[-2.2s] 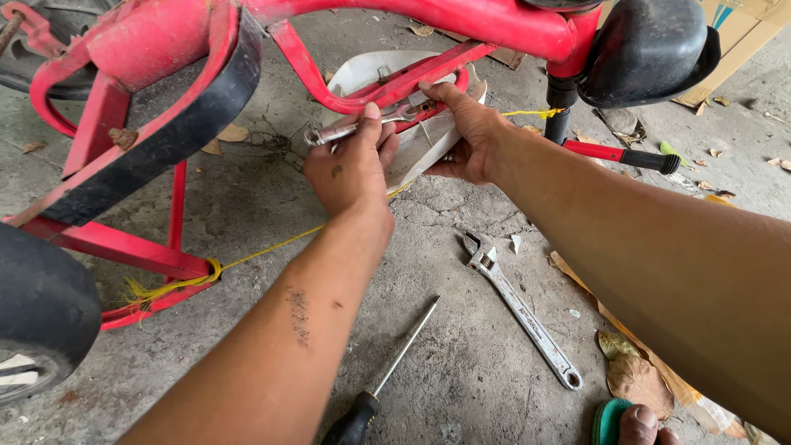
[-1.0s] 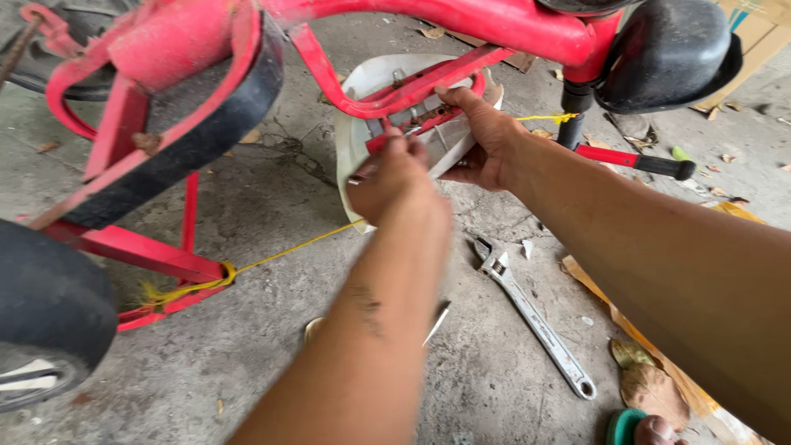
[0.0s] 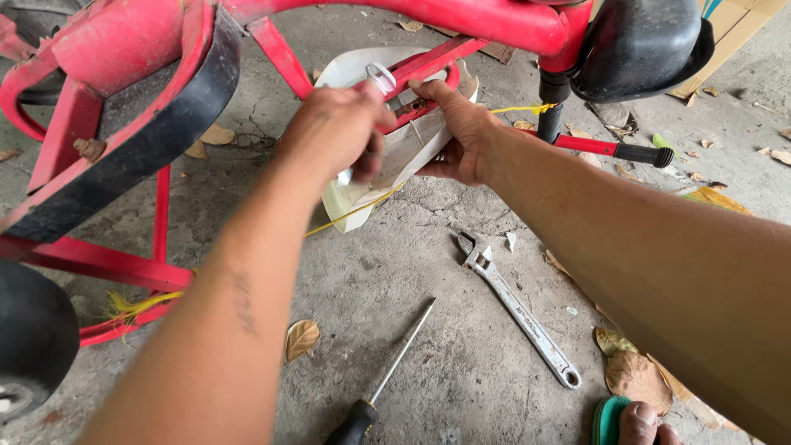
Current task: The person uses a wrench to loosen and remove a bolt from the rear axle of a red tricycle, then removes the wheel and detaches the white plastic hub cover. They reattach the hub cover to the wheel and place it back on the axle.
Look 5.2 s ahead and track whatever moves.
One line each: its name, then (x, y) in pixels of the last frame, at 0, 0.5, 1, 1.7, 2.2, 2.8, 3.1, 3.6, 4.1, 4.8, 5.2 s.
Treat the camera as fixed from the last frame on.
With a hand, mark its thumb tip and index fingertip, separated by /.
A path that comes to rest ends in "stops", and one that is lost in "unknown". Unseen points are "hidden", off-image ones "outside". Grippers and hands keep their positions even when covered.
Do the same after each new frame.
red tricycle: (319, 49) (323, 57) (320, 51) (318, 50) (319, 53) (283, 45) (294, 8) (319, 20) (311, 24) (316, 20) (317, 12)
small silver combination wrench: (363, 124) (381, 140) (380, 143) (344, 116) (342, 126) (340, 80) (366, 142) (379, 136) (388, 153) (322, 149) (331, 139)
left hand: (380, 83)/(393, 132) (386, 115)/(402, 132) (387, 118)/(394, 140) (380, 119)/(346, 126) (343, 105)/(328, 146) (321, 92)/(338, 115) (369, 154)/(379, 165) (389, 145)/(401, 154) (401, 155)/(412, 160) (306, 143)/(297, 162) (298, 155)/(298, 154)
right hand: (414, 82)/(409, 116) (415, 80)/(406, 116) (416, 78)/(410, 115) (413, 81)/(411, 117) (415, 83)/(413, 116) (404, 77)/(397, 111) (401, 79)/(390, 114) (400, 89)/(390, 124) (390, 97)/(393, 148) (402, 95)/(402, 134) (398, 87)/(394, 121)

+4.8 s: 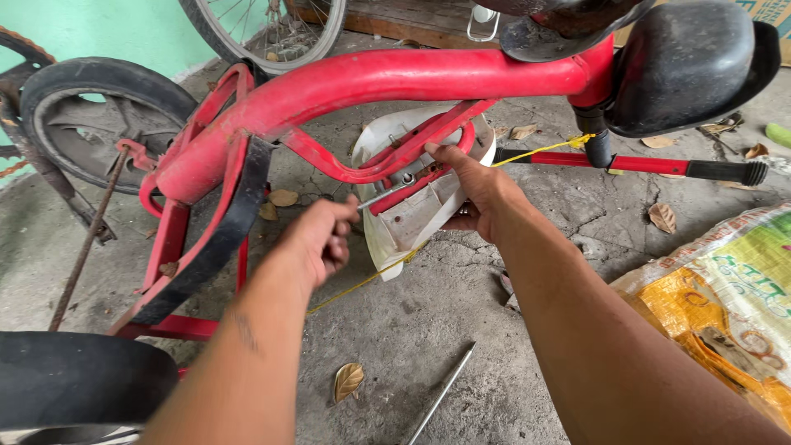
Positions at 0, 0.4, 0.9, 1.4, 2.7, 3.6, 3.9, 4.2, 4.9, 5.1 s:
red tricycle: (352, 99) (350, 94) (349, 90) (349, 91) (334, 93) (341, 96) (341, 91) (329, 81) (345, 143) (339, 149)
small silver combination wrench: (371, 201) (374, 196) (399, 205) (415, 202) (364, 185) (375, 175) (344, 181) (367, 268) (320, 162) (305, 127)
left hand: (357, 199)/(351, 216) (349, 213)/(348, 214) (404, 215)/(416, 227) (420, 205)/(442, 206) (348, 187)/(340, 210) (328, 169)/(339, 173) (325, 173)/(327, 171) (423, 199)/(412, 206) (349, 108)/(308, 140) (333, 181)/(316, 133)
right hand: (432, 148)/(442, 176) (427, 143)/(433, 166) (431, 136)/(432, 163) (429, 135)/(431, 165) (425, 133)/(433, 154) (433, 135)/(437, 163) (437, 135)/(440, 164) (432, 133)/(449, 171) (415, 72)/(400, 115) (391, 81)/(384, 112)

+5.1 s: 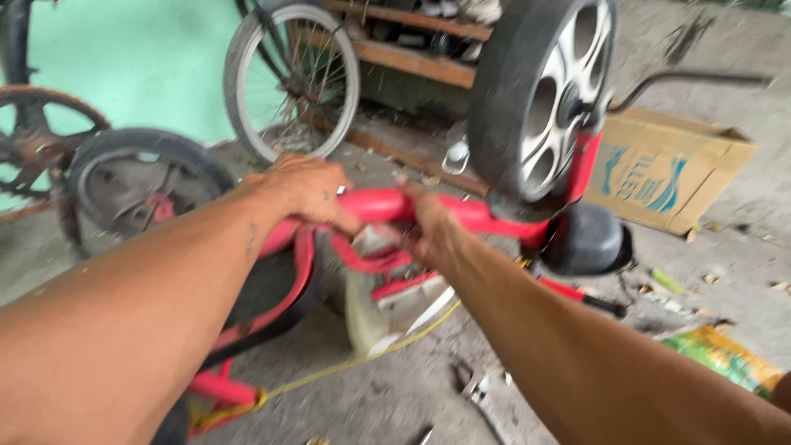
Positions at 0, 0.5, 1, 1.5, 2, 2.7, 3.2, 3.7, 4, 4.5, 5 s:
red tricycle: (368, 210) (409, 35) (444, 83) (388, 151) (342, 162) (290, 187) (301, 191) (291, 183) (283, 183) (281, 179) (271, 181)
small silver combination wrench: (339, 190) (380, 204) (425, 220) (474, 236) (409, 271) (341, 306) (310, 266) (345, 267) (367, 278) (342, 250) (331, 256)
left hand: (355, 231)/(342, 196) (422, 57)/(373, 28) (475, 78)/(432, 73) (469, 150)/(403, 171) (430, 181)/(404, 174) (334, 232)/(344, 239) (327, 231)/(334, 229) (320, 243)/(333, 241) (276, 231)/(280, 217) (283, 260)/(285, 246) (284, 257)/(285, 246)
right hand: (403, 170)/(392, 189) outside outside/(395, 2) (357, 162)/(361, 140) (349, 184)/(326, 170) (302, 193)/(296, 165) (354, 165)/(351, 197) (338, 251)/(333, 253) (346, 232)/(338, 260) (338, 254)/(326, 241) (323, 267)/(320, 262)

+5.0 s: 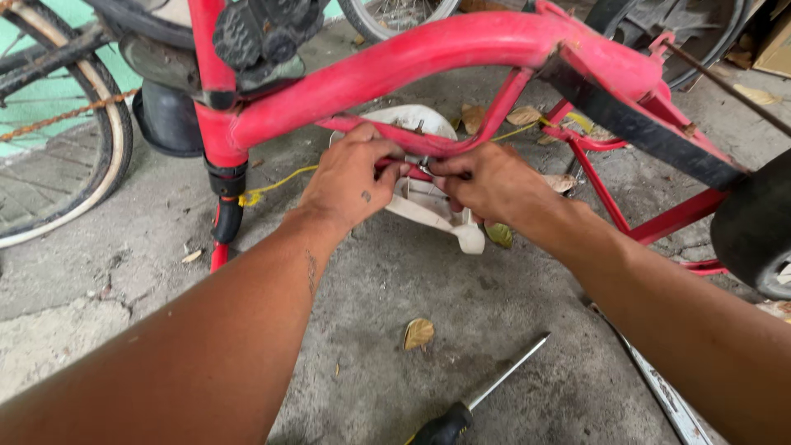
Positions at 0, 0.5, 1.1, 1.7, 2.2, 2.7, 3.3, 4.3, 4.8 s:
small silver combination wrench: (451, 173) (440, 190) (449, 164) (430, 189) (468, 146) (445, 170) (420, 198) (442, 157) (440, 170)
left hand: (399, 169)/(400, 157) (393, 156)/(391, 155) (394, 164)/(393, 159) (397, 165)/(392, 155) (401, 166)/(396, 156) (397, 166)/(394, 155) (387, 152)/(390, 146) (408, 161)/(406, 143) (402, 169)/(403, 159)
right hand: (442, 185)/(436, 179) (438, 180)/(432, 168) (455, 174)/(435, 159) (409, 159)/(405, 167) (474, 151)/(470, 150) (450, 176)/(454, 176) (413, 174)/(398, 176) (442, 157)/(448, 160) (434, 171)/(448, 197)

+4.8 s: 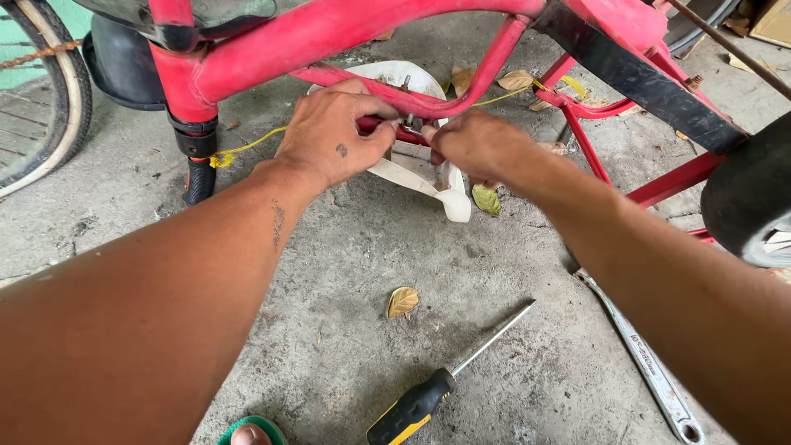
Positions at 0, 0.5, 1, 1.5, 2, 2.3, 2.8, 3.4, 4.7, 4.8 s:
red tricycle: (377, 25) outside outside (389, 6) outside (369, 2) (364, 1) outside outside (216, 9)
small silver combination wrench: (430, 135) (426, 126) (436, 112) (425, 138) outside (475, 0) (625, 9) outside (540, 93) (540, 99)
left hand: (389, 131)/(391, 121) (376, 100)/(385, 92) (390, 108)/(391, 97) (387, 116)/(398, 97) (396, 86)/(396, 75) (446, 42)/outside (392, 23)/outside (138, 16)/outside (382, 5)/(439, 88) (389, 5)/(438, 77)
right hand: (423, 135)/(438, 164) (428, 131)/(433, 149) (431, 114)/(447, 120) (424, 128)/(440, 156) (459, 39)/(451, 64) (653, 7)/outside (545, 85)/(645, 63) outside (563, 96)/(537, 97) (560, 90)/(532, 88)

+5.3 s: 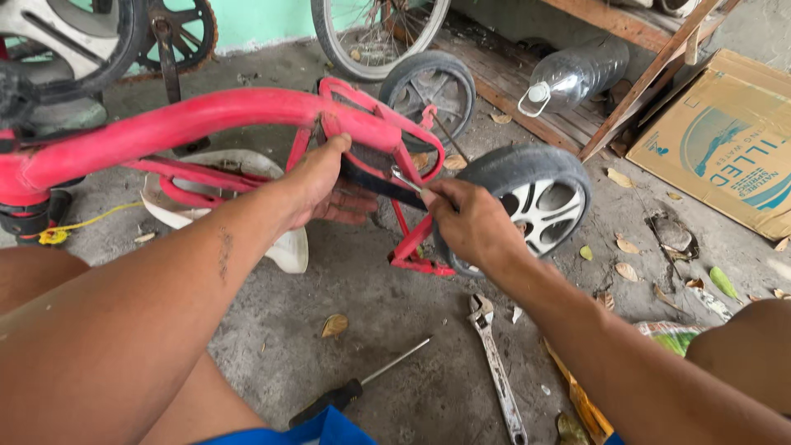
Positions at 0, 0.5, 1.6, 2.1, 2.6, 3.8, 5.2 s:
small silver combination wrench: (423, 192) (416, 185) (373, 143) (432, 100) (510, 186) (426, 193) (428, 190)
left hand: (342, 134)/(370, 165) (346, 127)/(377, 164) (355, 121)/(384, 152) (356, 128)/(371, 159) stops
right hand: (427, 196)/(427, 187) (415, 196)/(416, 192) (369, 126)/(352, 125) (436, 101)/(421, 118) (470, 196)/(456, 202) (437, 192)/(421, 178) (437, 190)/(419, 173)

